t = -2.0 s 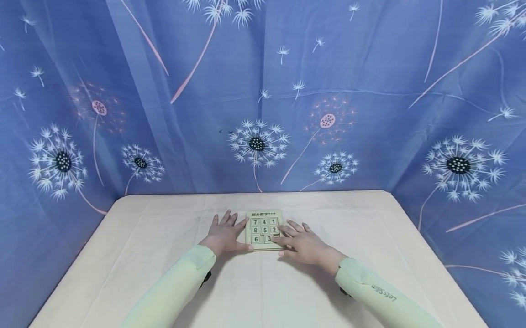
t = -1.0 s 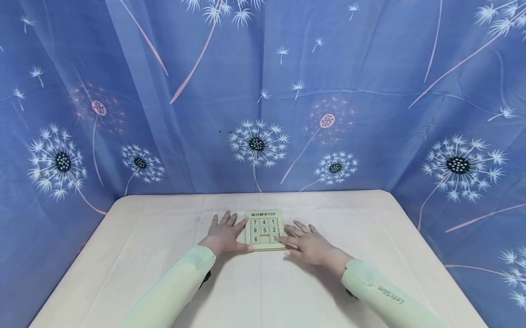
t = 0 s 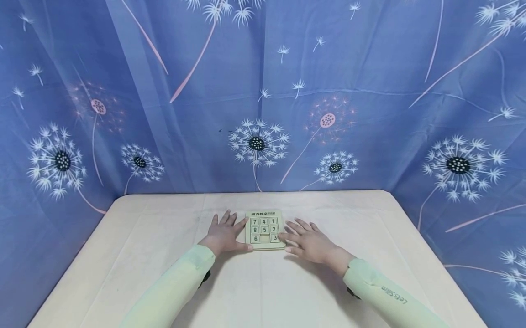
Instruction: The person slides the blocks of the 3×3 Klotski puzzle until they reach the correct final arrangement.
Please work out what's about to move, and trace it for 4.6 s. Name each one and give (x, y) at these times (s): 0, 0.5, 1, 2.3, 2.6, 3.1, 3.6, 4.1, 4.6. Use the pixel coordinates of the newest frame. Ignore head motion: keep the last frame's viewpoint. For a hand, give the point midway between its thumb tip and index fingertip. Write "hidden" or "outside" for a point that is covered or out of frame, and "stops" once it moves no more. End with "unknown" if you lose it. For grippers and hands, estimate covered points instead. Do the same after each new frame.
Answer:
right hand: (284, 241) (271, 241) (266, 244) unknown

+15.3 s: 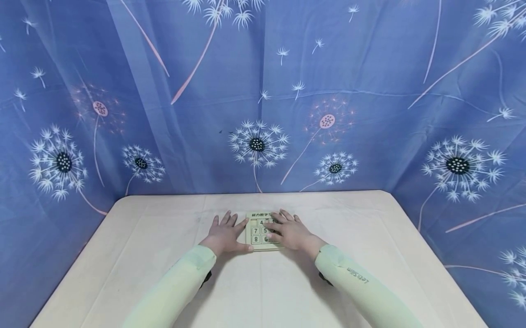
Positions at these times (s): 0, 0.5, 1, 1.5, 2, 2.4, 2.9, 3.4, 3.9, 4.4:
right hand: (268, 230) (266, 230) (265, 230) (263, 230) (262, 230) (261, 230) (268, 228) (277, 228) (282, 229) (281, 228)

